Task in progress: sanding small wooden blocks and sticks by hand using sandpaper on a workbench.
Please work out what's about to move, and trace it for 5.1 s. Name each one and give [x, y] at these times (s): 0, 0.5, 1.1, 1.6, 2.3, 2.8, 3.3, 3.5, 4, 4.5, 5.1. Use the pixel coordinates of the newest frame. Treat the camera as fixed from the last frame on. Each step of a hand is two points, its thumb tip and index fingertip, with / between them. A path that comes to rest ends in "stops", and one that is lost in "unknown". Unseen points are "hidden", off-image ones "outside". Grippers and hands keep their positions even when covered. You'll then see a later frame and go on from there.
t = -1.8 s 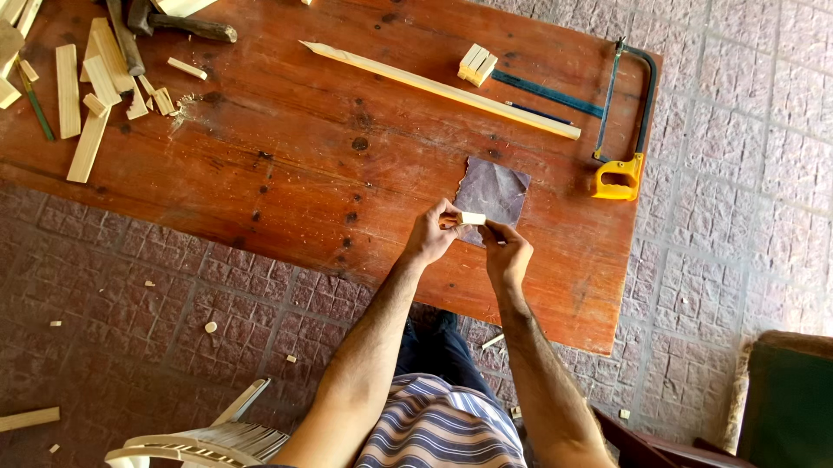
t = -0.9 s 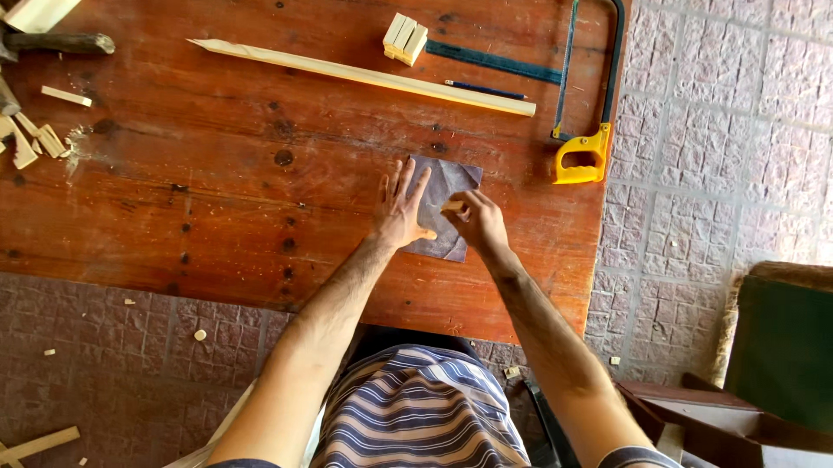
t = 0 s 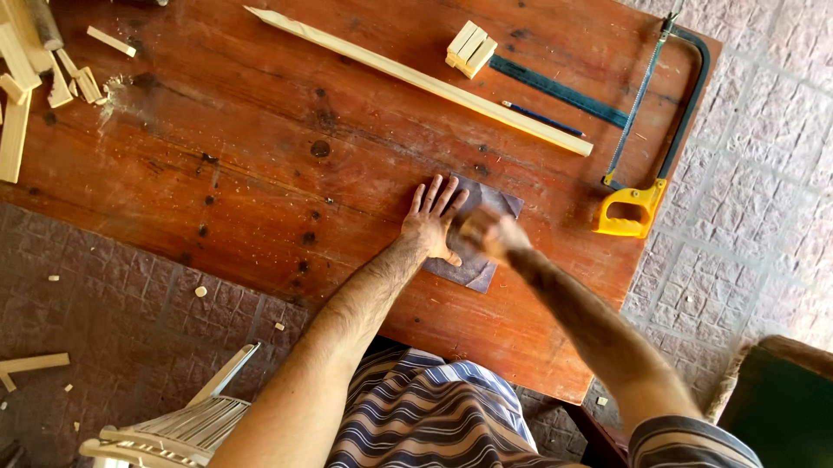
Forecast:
small pale wooden block: [472, 230] [479, 214] [489, 202] [471, 230] [475, 238] [491, 207] [471, 230] [475, 223] [469, 239] [480, 231] [505, 196]
right hand: [463, 234]/[470, 228] [470, 213]/[475, 208] [478, 207]/[486, 197] [458, 235]/[467, 230] [464, 243]/[469, 241] [476, 212]/[485, 203] [457, 237]/[462, 234] [463, 226]/[468, 221] [459, 244]/[459, 234] [473, 236]/[476, 230] [500, 192]/[508, 195]

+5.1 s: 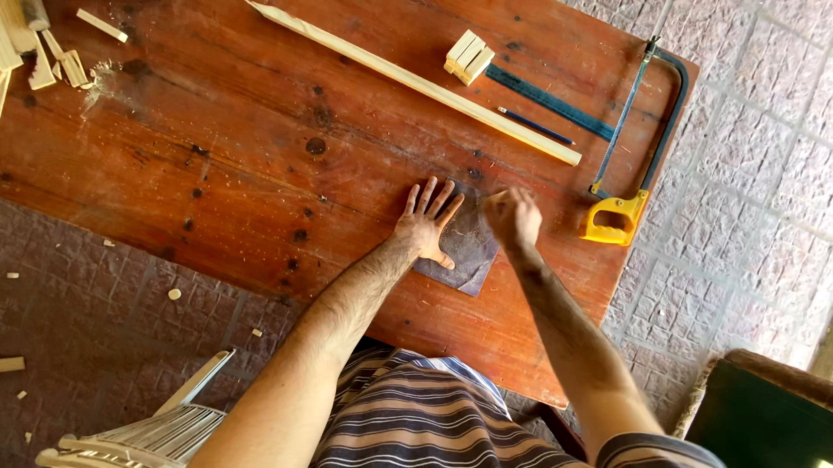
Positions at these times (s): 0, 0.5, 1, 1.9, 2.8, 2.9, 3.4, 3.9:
small pale wooden block: [495, 202] [505, 199] [494, 225] [481, 237] [480, 231] [478, 230] [472, 227] [482, 216]
left hand: [454, 269]/[461, 195] [493, 228]/[496, 191] [495, 242]/[495, 212] [484, 247]/[492, 218] [462, 224]/[465, 223] [453, 240]/[461, 222] [451, 274]/[450, 205] [452, 273]/[450, 203]
right hand: [490, 197]/[498, 200] [515, 197]/[513, 201] [509, 215]/[486, 215] [490, 243]/[490, 219] [467, 230]/[475, 220] [466, 231]/[475, 221] [464, 231]/[467, 220] [474, 218]/[482, 211]

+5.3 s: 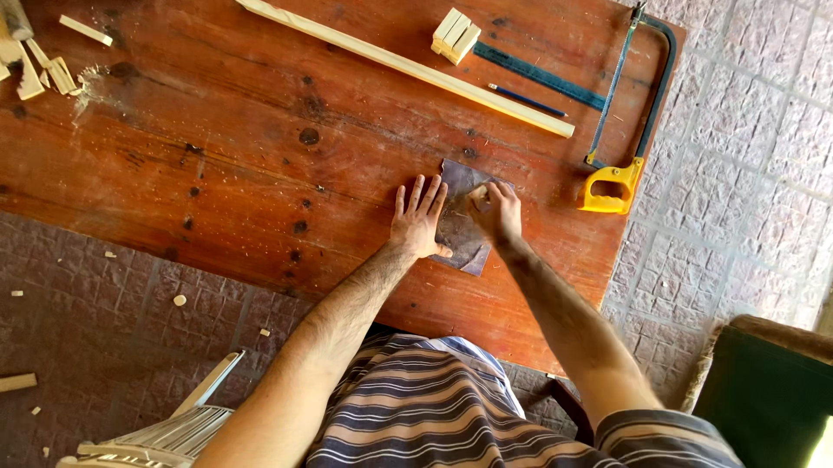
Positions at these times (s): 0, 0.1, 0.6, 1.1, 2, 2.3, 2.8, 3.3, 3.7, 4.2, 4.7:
small pale wooden block: [478, 194] [452, 231] [472, 198] [462, 216] [459, 229] [484, 194] [459, 233] [480, 196] [481, 198] [463, 224] [463, 217]
right hand: [468, 199]/[479, 188] [445, 236]/[442, 223] [464, 202]/[471, 197] [457, 225]/[457, 218] [448, 237]/[451, 226] [475, 197]/[483, 185] [446, 241]/[449, 226] [474, 200]/[480, 193] [470, 205]/[476, 200] [453, 233]/[454, 223] [457, 224]/[458, 216]

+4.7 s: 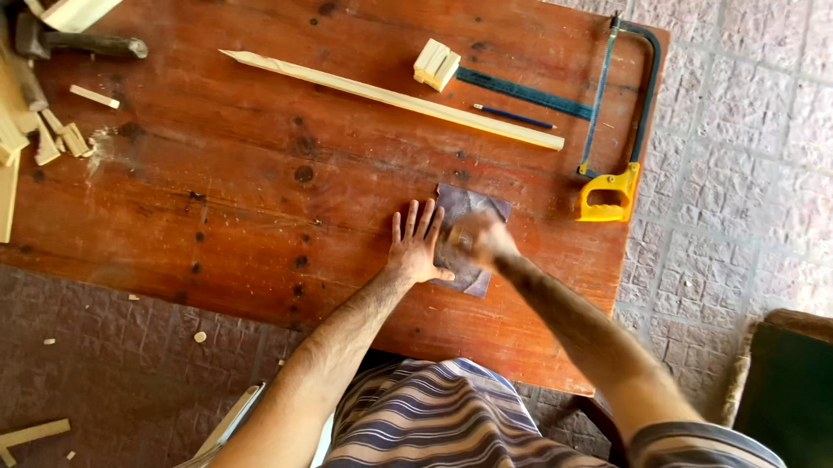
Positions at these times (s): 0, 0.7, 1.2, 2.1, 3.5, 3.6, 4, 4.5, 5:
small pale wooden block: [458, 237] [494, 197] [498, 222] [479, 262] [439, 251] [435, 249] [443, 246] [449, 249] [450, 245]
left hand: [453, 277]/[443, 208] [451, 278]/[440, 208] [486, 240]/[482, 213] [484, 259]/[483, 245] [432, 253]/[430, 246] [426, 250]/[423, 246] [425, 237]/[425, 235] [435, 246]/[435, 225] [439, 245]/[443, 229]
right hand: [453, 244]/[454, 236] [485, 198]/[488, 190] [494, 224]/[499, 215] [491, 248]/[475, 259] [447, 238]/[440, 247] [441, 239]/[435, 241] [426, 252]/[434, 234] [435, 251]/[441, 239] [440, 247]/[442, 234]

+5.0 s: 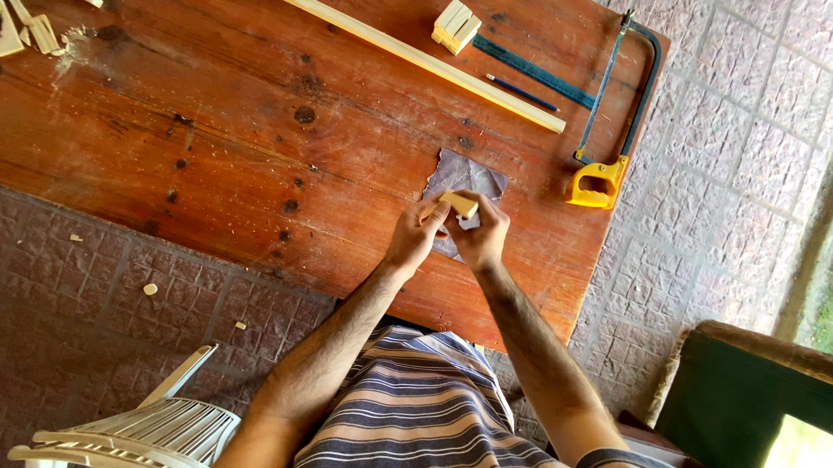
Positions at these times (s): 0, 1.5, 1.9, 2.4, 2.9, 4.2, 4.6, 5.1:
small pale wooden block: [459, 204] [463, 202] [467, 196] [452, 205] [442, 219] [451, 203] [453, 196] [451, 216]
left hand: [450, 202]/[452, 189] [452, 213]/[438, 192] [441, 243]/[436, 185] stops
right hand: [449, 205]/[454, 192] [454, 206]/[463, 199] [458, 198]/[470, 198] [442, 210]/[448, 200] [433, 224]/[441, 215] [442, 211]/[453, 208] [442, 202]/[453, 197] [440, 225]/[445, 215]

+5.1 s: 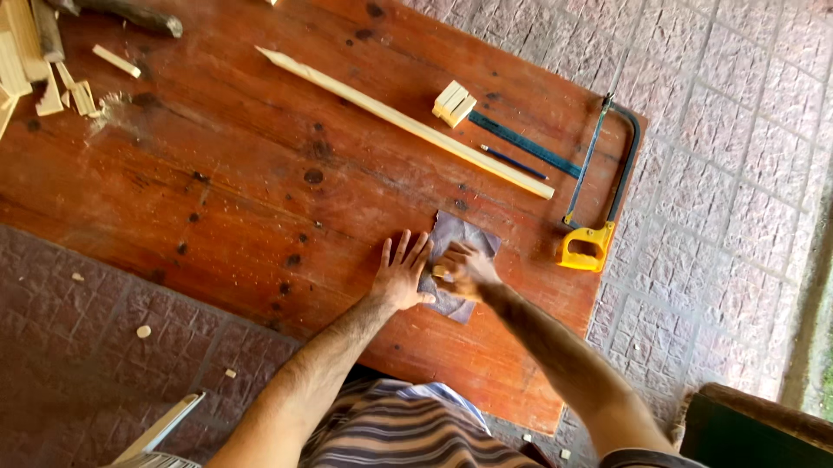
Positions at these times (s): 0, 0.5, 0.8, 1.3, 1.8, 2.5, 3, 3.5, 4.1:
small pale wooden block: [444, 270] [480, 222] [487, 236] [507, 287] [512, 325] [515, 315] [483, 272] [479, 256] [460, 264]
left hand: [434, 299]/[431, 242] [459, 253]/[453, 213] [486, 258]/[494, 220] [511, 322]/[523, 261] [515, 368]/[550, 311] [495, 332]/[517, 288] [463, 284]/[469, 269] [474, 264]/[480, 244] [432, 304]/[446, 237]
right hand: [433, 279]/[438, 269] [471, 227]/[485, 217] [484, 240]/[489, 223] [516, 282]/[498, 271] [517, 322]/[498, 310] [511, 329]/[507, 303] [478, 269]/[476, 267] [492, 256]/[461, 250] [450, 260]/[457, 252]

